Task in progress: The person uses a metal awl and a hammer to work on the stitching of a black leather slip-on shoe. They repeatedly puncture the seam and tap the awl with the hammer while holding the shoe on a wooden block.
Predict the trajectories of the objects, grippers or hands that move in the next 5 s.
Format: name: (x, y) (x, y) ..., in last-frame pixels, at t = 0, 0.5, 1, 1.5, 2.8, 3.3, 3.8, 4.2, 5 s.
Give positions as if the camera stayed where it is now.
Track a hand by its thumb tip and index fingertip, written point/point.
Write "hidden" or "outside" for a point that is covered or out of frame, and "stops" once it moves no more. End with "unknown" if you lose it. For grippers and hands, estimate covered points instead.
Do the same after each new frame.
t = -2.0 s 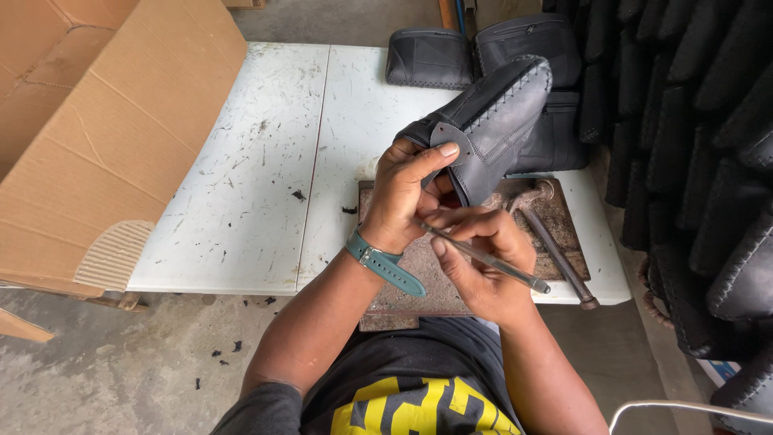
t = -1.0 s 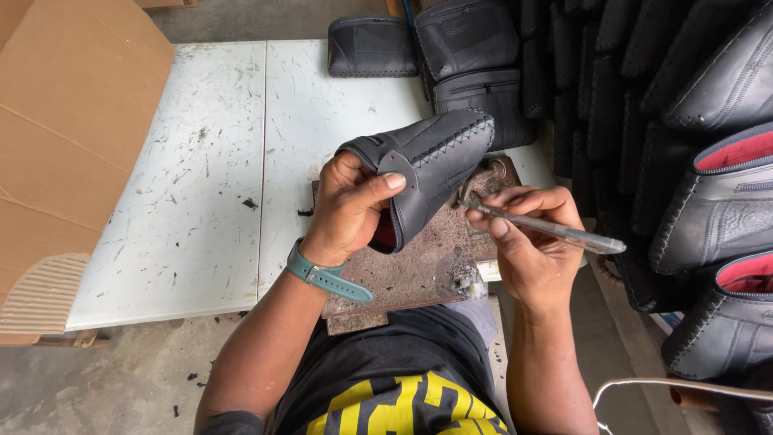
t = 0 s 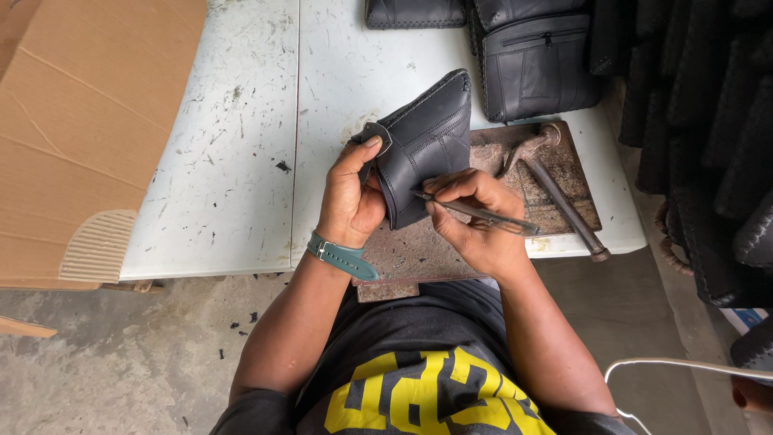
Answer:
black leather pouch with laced seam: (425, 145) (421, 146) (421, 146) (418, 157) (408, 194) (401, 192) (349, 185) (213, 154) (408, 162)
ballpoint pen: (477, 213) (492, 216) (505, 220) (671, 246) outside (716, 158) (469, 110) (426, 116) (444, 106)
small black leather tab: (376, 135) (374, 136) (372, 135) (372, 140) (366, 188) (357, 189) (300, 175) (157, 167) (365, 155)
left hand: (374, 141)/(376, 132) (371, 139)/(373, 132) (371, 140)/(371, 131) (371, 144)/(372, 131) (362, 196)/(375, 169) (355, 200)/(370, 168) (303, 186)/(308, 154) (161, 179)/(149, 152) (366, 162)/(372, 136)
right hand: (428, 208)/(442, 202) (428, 211)/(442, 205) (429, 211)/(442, 204) (600, 262)/(577, 228) (635, 193)/(672, 173) (644, 141)/(644, 130) (478, 117)/(475, 103) (450, 118)/(450, 109) (410, 132)/(409, 124)

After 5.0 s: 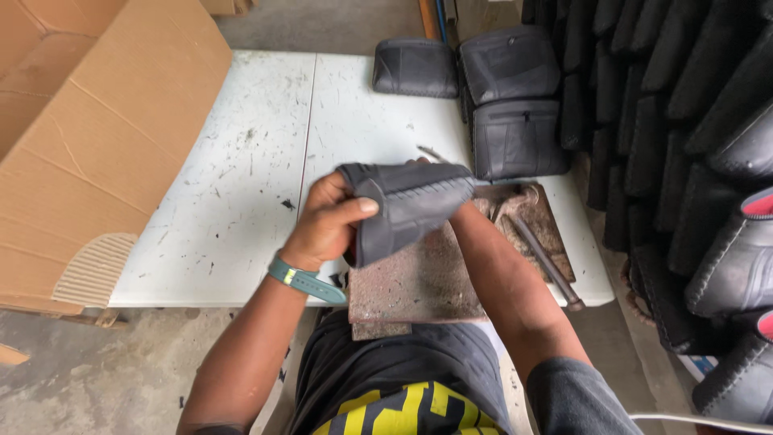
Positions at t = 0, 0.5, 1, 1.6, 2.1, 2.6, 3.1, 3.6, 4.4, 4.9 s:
black leather pouch with laced seam: (407, 208) (422, 221) (436, 235) (447, 233) (448, 227) (457, 225) (461, 229) (460, 229) (457, 217) (436, 224)
metal awl punch: hidden (515, 181) (531, 248) (498, 265) (501, 258) (518, 275) (505, 283) (508, 281) (501, 266) (557, 233)
small black leather tab: (368, 198) (391, 219) (419, 245) (439, 245) (445, 238) (449, 236) (446, 235) (449, 236) (446, 228) (406, 221)
left hand: (369, 205)/(376, 182) (391, 227)/(398, 205) (419, 254)/(421, 245) (439, 252)/(444, 238) (449, 244)/(447, 237) (450, 243)/(447, 234) (447, 243)/(448, 229) (450, 246)/(451, 233) (450, 238)/(448, 228) (406, 227)/(419, 218)
right hand: (404, 182)/(403, 175) (533, 195)/(554, 168) (520, 249)/(514, 241) (468, 254)/(475, 253) (464, 239)/(478, 243) (486, 259)/(509, 260) (474, 274)/(485, 272) (474, 279)/(485, 273) (472, 253)/(495, 257) (531, 218)/(539, 196)

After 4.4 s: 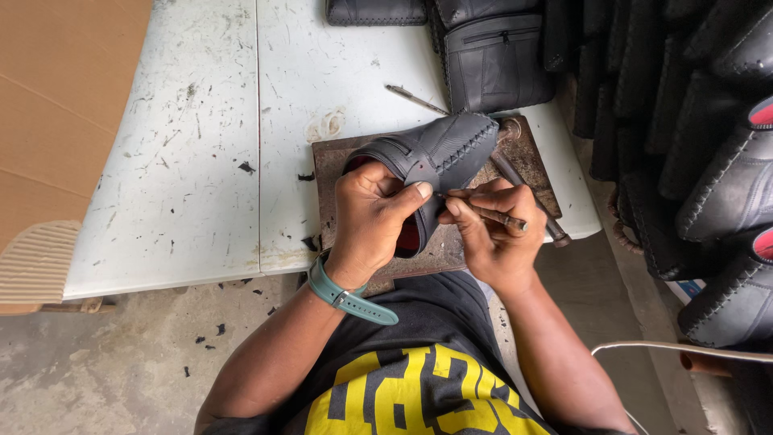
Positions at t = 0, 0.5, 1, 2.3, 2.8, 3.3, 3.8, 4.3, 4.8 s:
black leather pouch with laced seam: (432, 163) (411, 173) (398, 183) (408, 177) (401, 169) (400, 166) (437, 143) (420, 146) (262, 374)
metal awl punch: (483, 211) (541, 169) (482, 172) (499, 182) (489, 169) (487, 167) (537, 159) (520, 178) (446, 264)
small black leather tab: (420, 176) (376, 173) (336, 175) hidden (354, 210) (365, 200) (305, 154) (295, 162) (295, 162)
left hand: (427, 186)/(424, 176) (378, 180)/(391, 169) (327, 178)/(347, 169) (358, 235)/(352, 238) (353, 210)/(351, 210) (367, 197)/(353, 199) (304, 147)/(299, 147) (421, 212)/(364, 125) (289, 356)/(329, 304)
right hand: (452, 201)/(477, 203) (513, 155)/(521, 129) (434, 182)/(460, 144) (445, 173)/(463, 166) (434, 161)/(455, 157) (433, 159)/(454, 157) (494, 144)/(503, 154) (481, 157)/(485, 171) (412, 301)/(391, 239)

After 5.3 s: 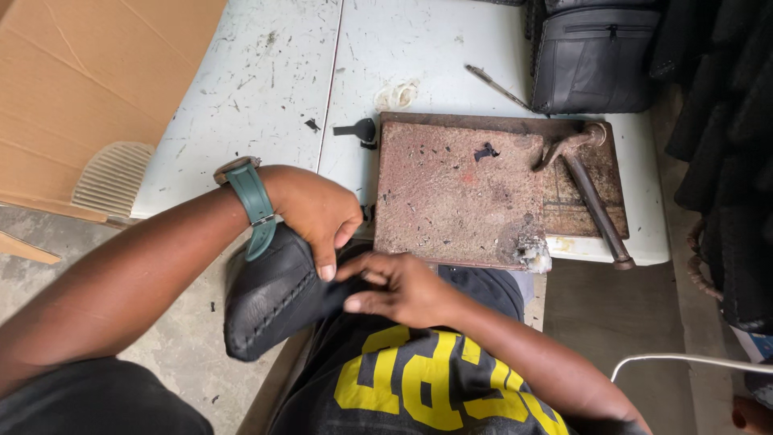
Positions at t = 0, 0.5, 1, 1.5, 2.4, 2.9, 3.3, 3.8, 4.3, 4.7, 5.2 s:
black leather pouch with laced seam: (278, 296) (339, 290) (366, 255) (388, 257) (374, 265) (376, 274) (376, 275) (376, 274) (383, 272) stops
metal awl punch: (473, 258) (455, 253) (440, 250) (438, 251) (363, 223) (385, 213) (390, 217) (396, 222) (408, 225) stops
metal claw hammer: (586, 191) (586, 191) (586, 191) (586, 191) (586, 191) (586, 191) (586, 191) (586, 191) (586, 177) (661, 151) (686, 191)
left hand: (318, 277)/(328, 244) (363, 273)/(360, 241) (401, 219)/(396, 193) (386, 282)/(393, 275) (377, 218)/(379, 234) (399, 225)/(390, 226) (402, 230)/(396, 231) (406, 237)/(399, 234) (411, 246)/(409, 241) stops
right hand: (347, 311)/(340, 282) (392, 276)/(410, 271) (431, 255)/(448, 258) (430, 265)/(452, 263) (404, 304)/(399, 255) (409, 308)/(408, 265) (411, 308)/(410, 267) (425, 313)/(421, 269) (583, 189)/(593, 156) (603, 160)/(631, 156) (698, 127)/(711, 102)

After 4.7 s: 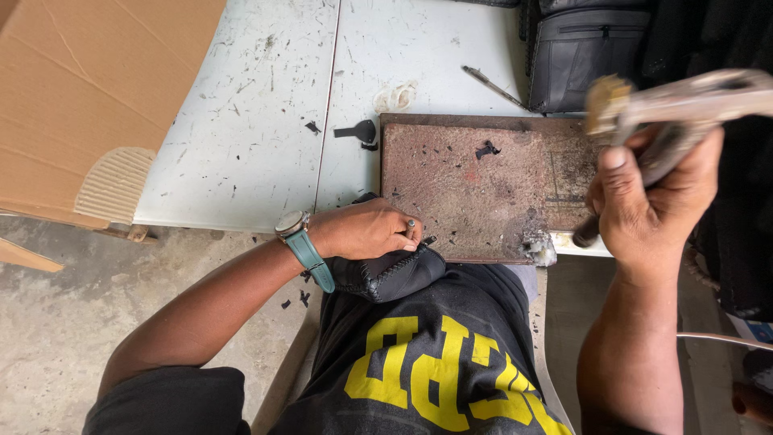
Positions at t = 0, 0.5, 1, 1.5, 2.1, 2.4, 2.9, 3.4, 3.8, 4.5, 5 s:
black leather pouch with laced seam: (386, 272) (389, 270) (388, 274) (389, 277) (385, 286) (365, 277) (365, 276) (367, 276) (367, 278) (373, 280) (376, 279)
metal awl punch: (409, 228) (413, 229) (409, 234) (408, 234) (397, 259) (387, 219) (380, 224) (388, 222) (388, 223) (398, 234) (408, 245)
metal claw hammer: (664, 145) (691, 183) (646, 153) (558, 176) (556, 206) (556, 206) (556, 206) (556, 206) (556, 206) (556, 206) (547, 198)
left hand: (411, 247)/(411, 245) (413, 250)/(413, 245) (414, 252)/(411, 249) (412, 258)/(411, 257) (404, 269)/(404, 263) (395, 235)/(384, 235) (389, 237)/(389, 247) (402, 240)/(401, 244) (404, 241)/(402, 244) (405, 254)/(403, 251) (408, 264)/(407, 257)
right hand: (607, 155)/(633, 151) (700, 121)/(712, 96) (606, 168)/(628, 156) (554, 196)/(569, 173) (437, 294)/(448, 260) (405, 276)/(423, 247) (408, 292)/(389, 269) (441, 285)/(418, 267) (444, 291)/(403, 275) (450, 297)/(418, 273) (527, 201)/(536, 182)

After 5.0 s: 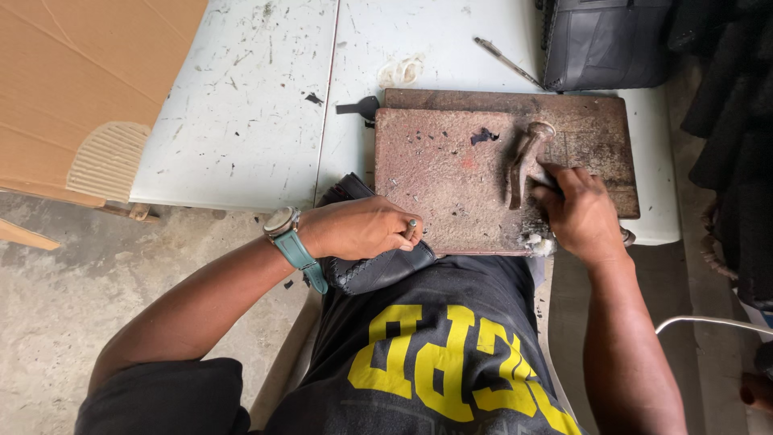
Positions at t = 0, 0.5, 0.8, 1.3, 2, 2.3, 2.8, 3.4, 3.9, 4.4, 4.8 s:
black leather pouch with laced seam: (377, 263) (374, 267) (372, 266) (371, 267) (310, 267) (301, 267) (328, 291) (356, 262) (375, 276) (376, 269) (362, 265)
metal awl punch: (411, 230) (406, 240) (405, 238) (395, 239) (284, 194) (204, 140) (277, 264) (334, 243) (390, 222) (373, 214) (366, 193)
metal claw hammer: (556, 184) (495, 225) (506, 225) (546, 195) (561, 203) stops
left hand: (410, 249)/(409, 242) (409, 255)/(403, 249) (406, 254)/(401, 247) (405, 259)/(403, 255) (301, 211)/(311, 212) (210, 143)/(222, 152) (294, 269)/(302, 276) (337, 289)/(337, 283) (395, 236)/(378, 238) (387, 224)/(384, 227) (379, 204)/(381, 207)
right hand: (534, 187)/(545, 166) (482, 240)/(487, 220) (488, 228)/(484, 212) (527, 196)/(533, 160) (382, 287)/(370, 258) (334, 238)/(328, 228) (355, 338)/(347, 285) (372, 253)/(363, 235) (391, 241)/(391, 219) (432, 283)/(398, 241) (431, 285)/(399, 240)

